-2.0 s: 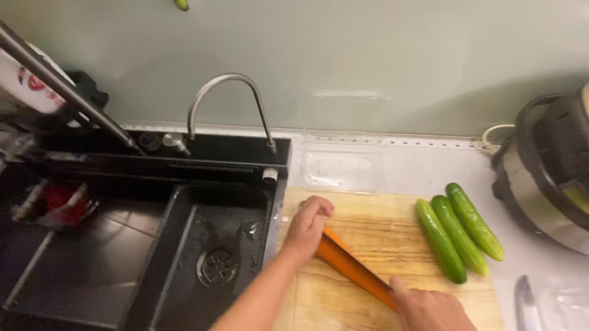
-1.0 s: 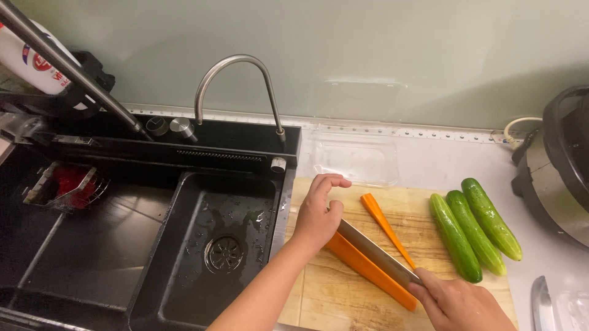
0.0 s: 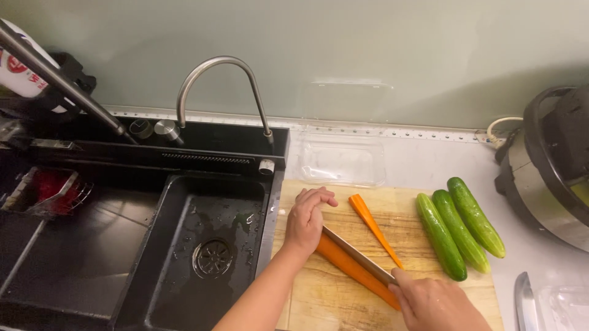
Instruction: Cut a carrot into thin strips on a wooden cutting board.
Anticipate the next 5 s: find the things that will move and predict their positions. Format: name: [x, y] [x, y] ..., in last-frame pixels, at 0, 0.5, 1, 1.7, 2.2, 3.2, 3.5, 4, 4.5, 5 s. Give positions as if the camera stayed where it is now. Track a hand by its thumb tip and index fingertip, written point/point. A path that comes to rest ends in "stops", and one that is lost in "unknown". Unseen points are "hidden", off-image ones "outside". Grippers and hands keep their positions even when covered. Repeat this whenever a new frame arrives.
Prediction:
square-tipped cleaver knife: [361, 257] [354, 261] [377, 232] [370, 251] [370, 253] [365, 255] [363, 256] [357, 259] [385, 238] [373, 252]
left hand: [313, 206]/[330, 206] [309, 208]/[316, 189] [351, 279]/[333, 242] [332, 191]/[328, 175] [320, 202]/[340, 185] [319, 206]/[337, 204] [317, 210]/[337, 206] [311, 213]/[332, 208] [347, 264]/[319, 221] [337, 193]/[328, 182]
right hand: [396, 289]/[405, 288] [396, 296]/[399, 284] [414, 271]/[424, 271] [409, 290]/[411, 283] [406, 289]/[412, 284] [402, 293]/[406, 280] [400, 295]/[401, 275] [410, 307]/[406, 291] [423, 276]/[431, 276] [413, 295]/[418, 289]

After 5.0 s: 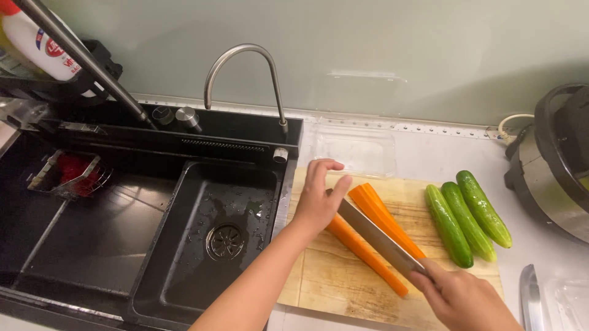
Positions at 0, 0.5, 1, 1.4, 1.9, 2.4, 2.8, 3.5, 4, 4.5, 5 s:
square-tipped cleaver knife: [379, 239] [375, 244] [374, 244] [371, 244] [369, 244] [369, 248] [363, 251] [397, 219] [391, 225] [371, 237] [372, 238]
left hand: [348, 179]/[340, 170] [339, 187]/[346, 177] [334, 191]/[347, 180] [330, 192]/[346, 189] [327, 192]/[343, 193] [328, 199]/[348, 195] [326, 200]/[342, 189] [351, 241]/[339, 219] [343, 239]/[343, 203] [342, 179]/[338, 175] [332, 189]/[345, 177]
right hand: [417, 279]/[422, 275] [411, 283]/[413, 277] [408, 282]/[412, 278] [405, 281]/[413, 279] [403, 280]/[410, 277] [402, 287]/[406, 274] [401, 293]/[407, 283] [424, 251]/[426, 255] [424, 264]/[427, 259] [408, 274]/[409, 265] [406, 275]/[408, 266]

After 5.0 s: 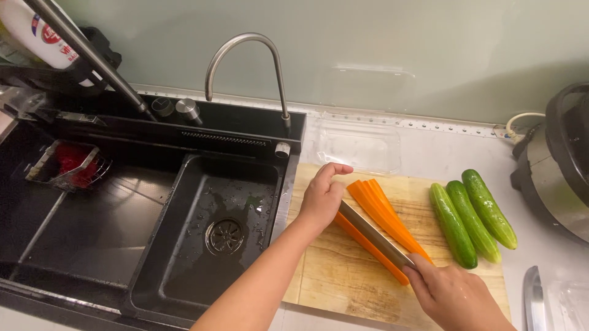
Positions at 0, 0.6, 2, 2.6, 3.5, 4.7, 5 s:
left hand: [336, 186]/[349, 173] [332, 183]/[351, 186] [326, 187]/[342, 192] [352, 211]/[329, 191] [350, 216]/[331, 202] [353, 174]/[348, 167] [340, 183]/[353, 171]
right hand: [410, 275]/[412, 265] [406, 274]/[410, 263] [400, 279]/[405, 271] [404, 270]/[411, 263] [416, 273]/[425, 277] [412, 276]/[420, 269] [409, 276]/[419, 274]

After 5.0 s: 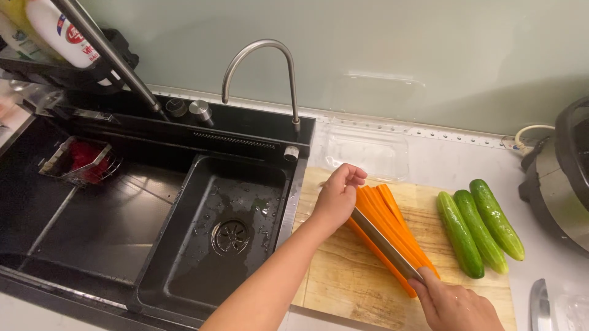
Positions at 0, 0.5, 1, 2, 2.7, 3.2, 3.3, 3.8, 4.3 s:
peeled carrot: [375, 251] [376, 251] [375, 249] [375, 242] [372, 259] [371, 263] [374, 254] [374, 260] [376, 264]
square-tipped cleaver knife: [384, 243] [383, 245] [379, 245] [378, 242] [402, 236] [400, 238] [400, 237] [409, 234] [405, 231]
left hand: [348, 188]/[362, 178] [345, 189]/[362, 181] [344, 192]/[360, 191] [351, 194]/[338, 190] [344, 235]/[348, 229] [342, 241]/[354, 230] [341, 242]/[350, 233] [344, 242]/[352, 235] [351, 242]/[360, 237]
right hand: [416, 285]/[425, 283] [413, 287]/[420, 279] [408, 289]/[418, 285] [410, 290]/[416, 277] [427, 274]/[431, 275] [424, 277]/[428, 277] [424, 277]/[429, 277] [431, 275]/[433, 272] [430, 272]/[433, 274]

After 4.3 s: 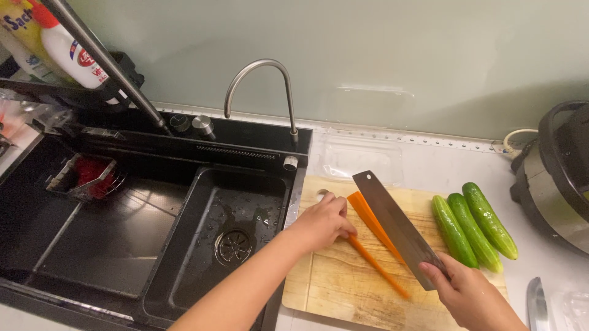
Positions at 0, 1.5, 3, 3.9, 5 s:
peeled carrot: [372, 260] [339, 225] [361, 241] [359, 237] [358, 235]
square-tipped cleaver knife: [398, 228] [416, 220] [375, 234] [368, 227] [371, 228]
left hand: [347, 240]/[355, 236] [327, 233]/[323, 227] [362, 236]/[362, 247] [360, 234]/[360, 245] [373, 244]/[371, 257]
right hand: [422, 265]/[426, 268] [444, 264]/[450, 269] [409, 270]/[414, 269] [400, 261]/[411, 266] [399, 252]/[408, 268]

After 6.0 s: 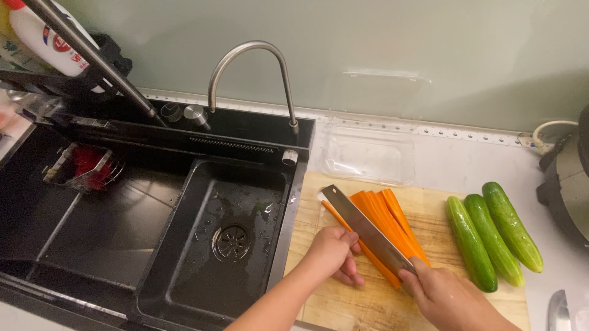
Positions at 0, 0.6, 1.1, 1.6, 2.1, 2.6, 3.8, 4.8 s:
peeled carrot: [361, 246] [361, 245] [359, 243] [360, 244] [363, 248] [373, 243] [379, 245] [379, 245]
square-tipped cleaver knife: [370, 234] [364, 230] [359, 225] [361, 230] [414, 248] [447, 225] [586, 242] [573, 239]
pointed kitchen knife: [559, 313] [559, 313] [559, 313] [559, 313] [559, 313] [559, 313] [559, 313] outside
left hand: [353, 232]/[357, 248] [356, 236]/[358, 253] [359, 237]/[360, 254] [356, 241]/[361, 256] [358, 246]/[359, 259] [389, 252]/[391, 242] [536, 309]/[569, 273] [430, 276]/[462, 254]
right hand: [404, 276]/[412, 273] [397, 274]/[409, 278] [389, 264]/[405, 271] [390, 268]/[404, 266] [444, 289]/[454, 298] [475, 281]/[479, 237] [555, 297]/[567, 272] outside

